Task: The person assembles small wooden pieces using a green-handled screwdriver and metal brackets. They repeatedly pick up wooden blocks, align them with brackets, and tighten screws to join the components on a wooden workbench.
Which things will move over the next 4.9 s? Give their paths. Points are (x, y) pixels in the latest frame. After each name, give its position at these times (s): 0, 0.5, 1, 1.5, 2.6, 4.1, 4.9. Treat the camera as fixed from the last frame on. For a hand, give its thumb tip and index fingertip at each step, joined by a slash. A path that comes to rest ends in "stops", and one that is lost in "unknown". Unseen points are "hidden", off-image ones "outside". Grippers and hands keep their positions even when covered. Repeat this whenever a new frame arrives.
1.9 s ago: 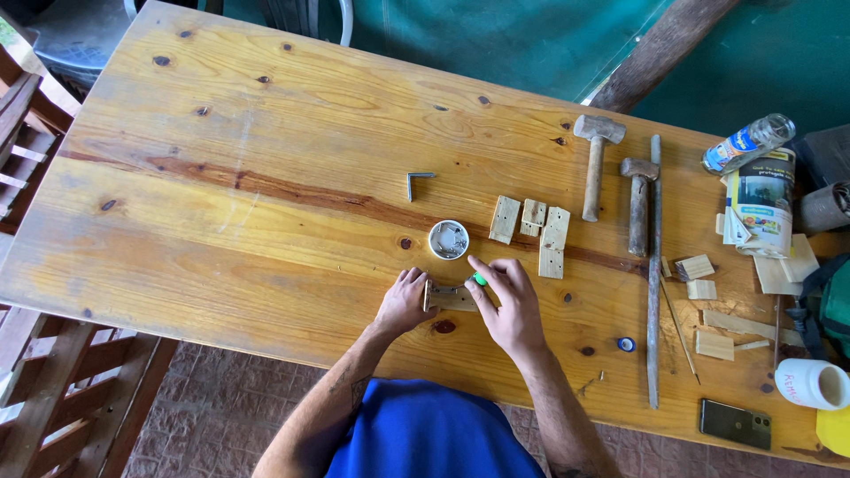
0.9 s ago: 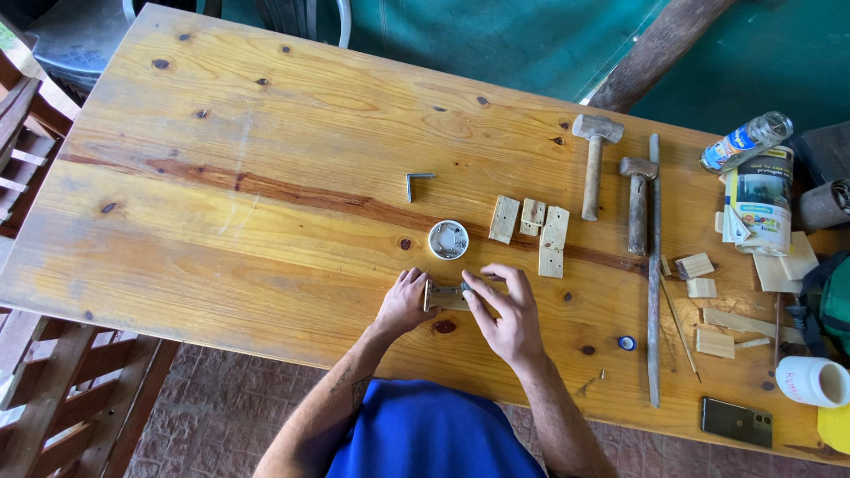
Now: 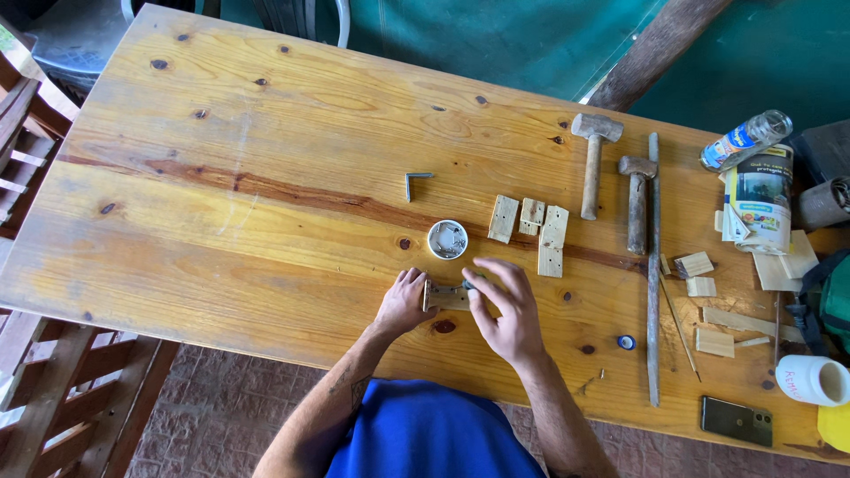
green-handled screwdriver: (466, 284) (469, 283) (467, 286) (469, 285) (474, 280) (487, 240) (475, 273)
right hand: (476, 289)/(463, 270) (479, 289)/(468, 269) (478, 292)/(462, 270) (475, 291)/(467, 271) (471, 286)/(467, 264) (471, 237)/(472, 231) (462, 275)/(468, 255)

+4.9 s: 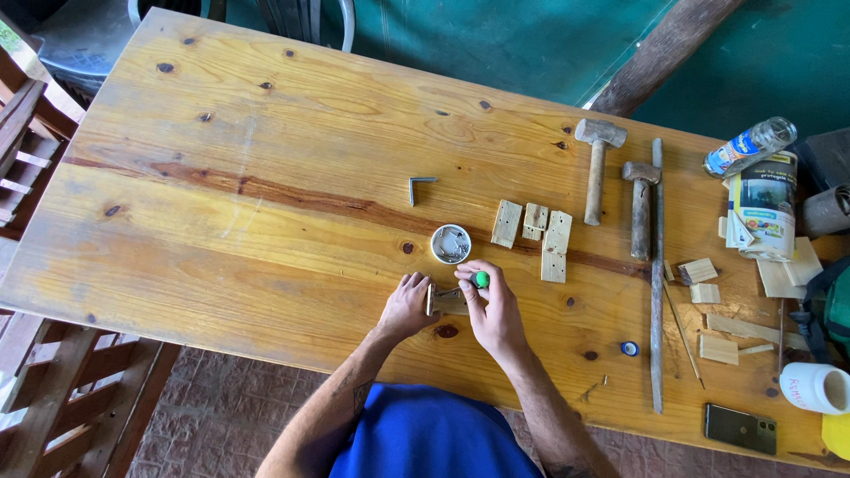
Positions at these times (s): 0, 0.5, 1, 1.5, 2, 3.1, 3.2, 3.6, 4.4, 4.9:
green-handled screwdriver: (477, 280) (463, 287) (463, 304) (461, 293) (454, 296) (465, 297) (464, 297) (476, 291) (449, 300) (473, 257)
right hand: (463, 282)/(469, 262) (451, 291)/(456, 267) (455, 308)/(444, 290) (463, 302)/(452, 272) (462, 304)/(447, 282) (471, 300)/(458, 284) (459, 304)/(458, 284) (475, 295)/(473, 274) (440, 305)/(449, 301) (458, 256)/(463, 249)

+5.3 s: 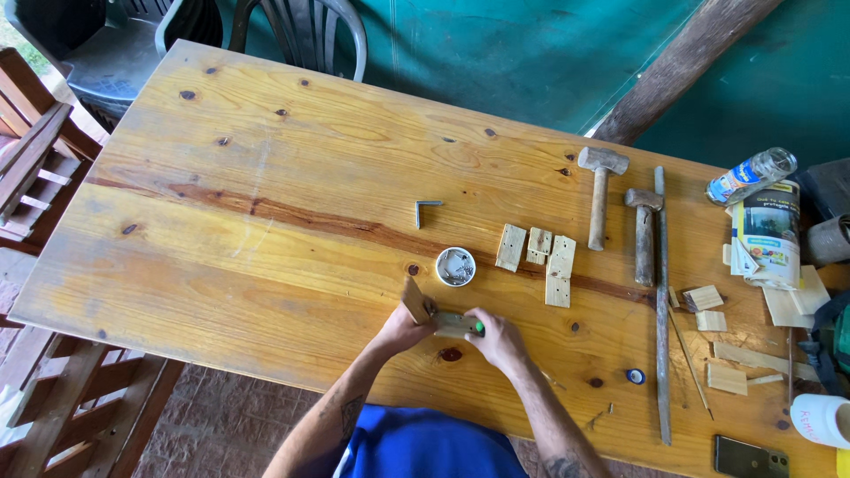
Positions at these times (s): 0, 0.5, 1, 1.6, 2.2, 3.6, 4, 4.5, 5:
green-handled screwdriver: (479, 328) (528, 340) (477, 348) (472, 345) (495, 336) (486, 317) (471, 322) stops
short drilled wooden block: (457, 325) (509, 337) (531, 349) stops
long drilled wooden block: (416, 301) (412, 288) (448, 337) (446, 331) (454, 334) (448, 323) stops
metal corner bracket: (448, 319) (436, 329) (443, 350) (437, 338) (431, 335) stops
left hand: (439, 325)/(437, 312) (427, 307)/(426, 299) (434, 346)/(428, 338) (415, 340)/(430, 320) (425, 340)/(426, 329) (437, 334)/(436, 328) stops
right hand: (467, 338)/(465, 316) (512, 348)/(517, 329) (461, 353)/(468, 312) (455, 353)/(460, 319) (479, 331)/(487, 310) (466, 319)/(477, 308) (454, 326)/(461, 301) (458, 327)/(455, 300) (477, 323)/(460, 306)

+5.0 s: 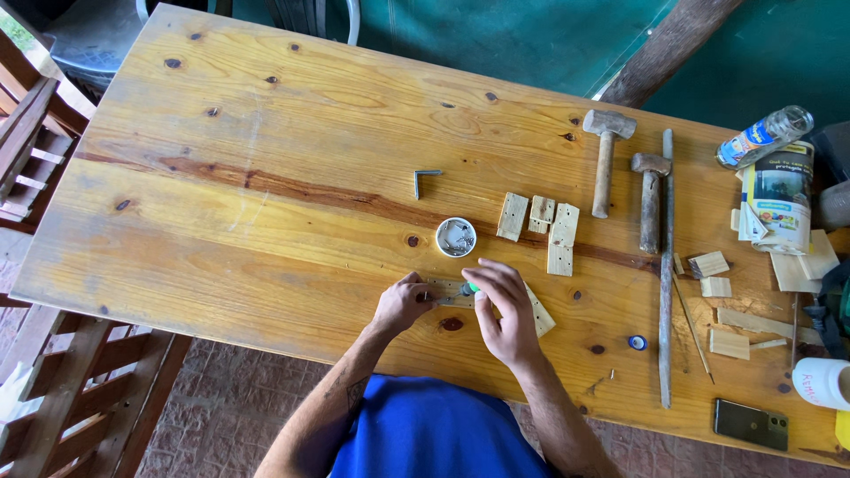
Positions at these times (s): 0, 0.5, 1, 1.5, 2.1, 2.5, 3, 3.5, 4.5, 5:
green-handled screwdriver: (469, 288) (467, 284) (470, 285) (465, 291) (473, 281) (488, 269) (456, 298) (464, 273) (461, 268) (451, 272)
right hand: (479, 290)/(461, 273) (472, 288)/(462, 269) (487, 286)/(465, 268) (476, 293)/(463, 274) (481, 285)/(467, 261) (485, 273)/(472, 261) (448, 300)/(455, 300) (458, 277)/(461, 276) (454, 272)/(452, 244) (446, 276)/(437, 247)

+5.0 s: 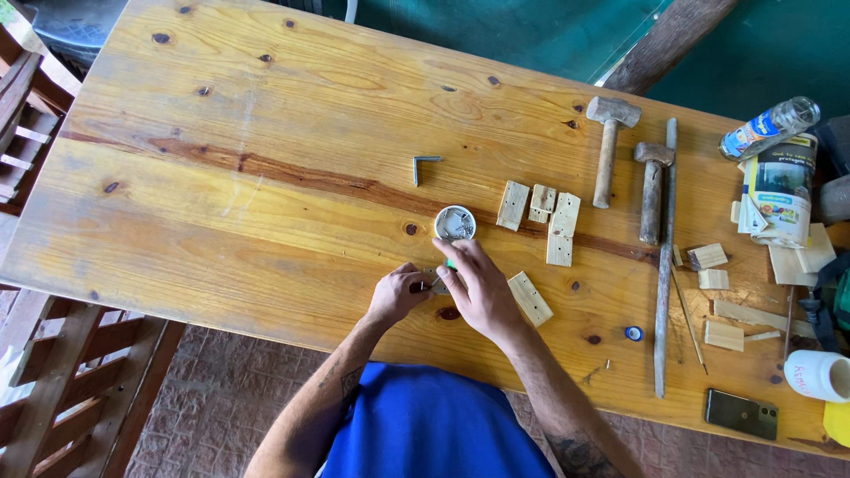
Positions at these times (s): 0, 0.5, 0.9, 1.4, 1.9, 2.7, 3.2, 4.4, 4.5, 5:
green-handled screwdriver: (449, 264) (431, 271) (429, 275) (438, 279) (434, 281) (436, 280) (442, 274) (464, 278) (456, 284) (443, 292)
long drilled wooden block: (436, 281) hidden hidden hidden hidden hidden (440, 285) (437, 282) (441, 282) (461, 281)
right hand: (443, 269)/(435, 238) (429, 278)/(412, 260) (433, 279)/(416, 260) (446, 281)/(423, 266) (440, 287)/(428, 267) (442, 285)/(424, 265) (451, 276)/(432, 256) (442, 274)/(448, 271) (441, 283)/(445, 284) (427, 291)/(436, 289)

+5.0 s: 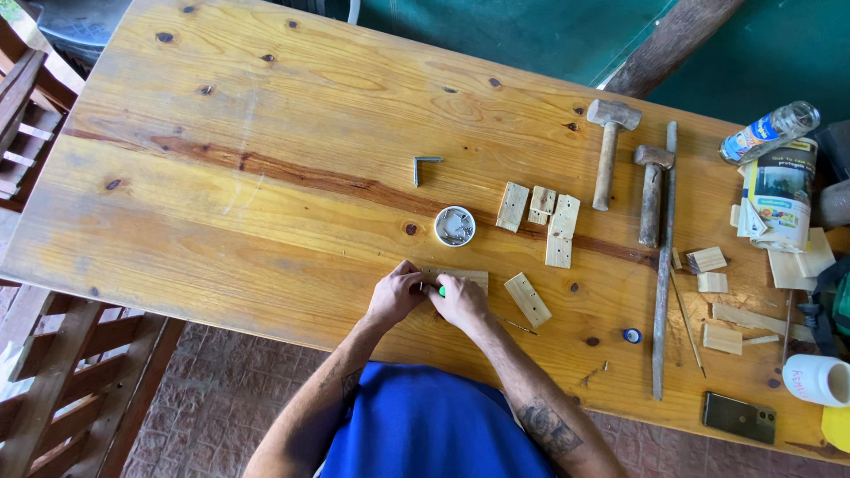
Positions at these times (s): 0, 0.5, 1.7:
green-handled screwdriver: (442, 291) (463, 260) (525, 297)
short drilled wooden block: (527, 300) (527, 300) (502, 287)
metal corner bracket: (424, 287) (431, 289) (409, 277)
left hand: (430, 293)/(427, 286) (431, 295)/(428, 286) (417, 274)/(414, 275)
right hand: (427, 290)/(436, 288) (449, 262)/(455, 263) (506, 307)/(517, 281)

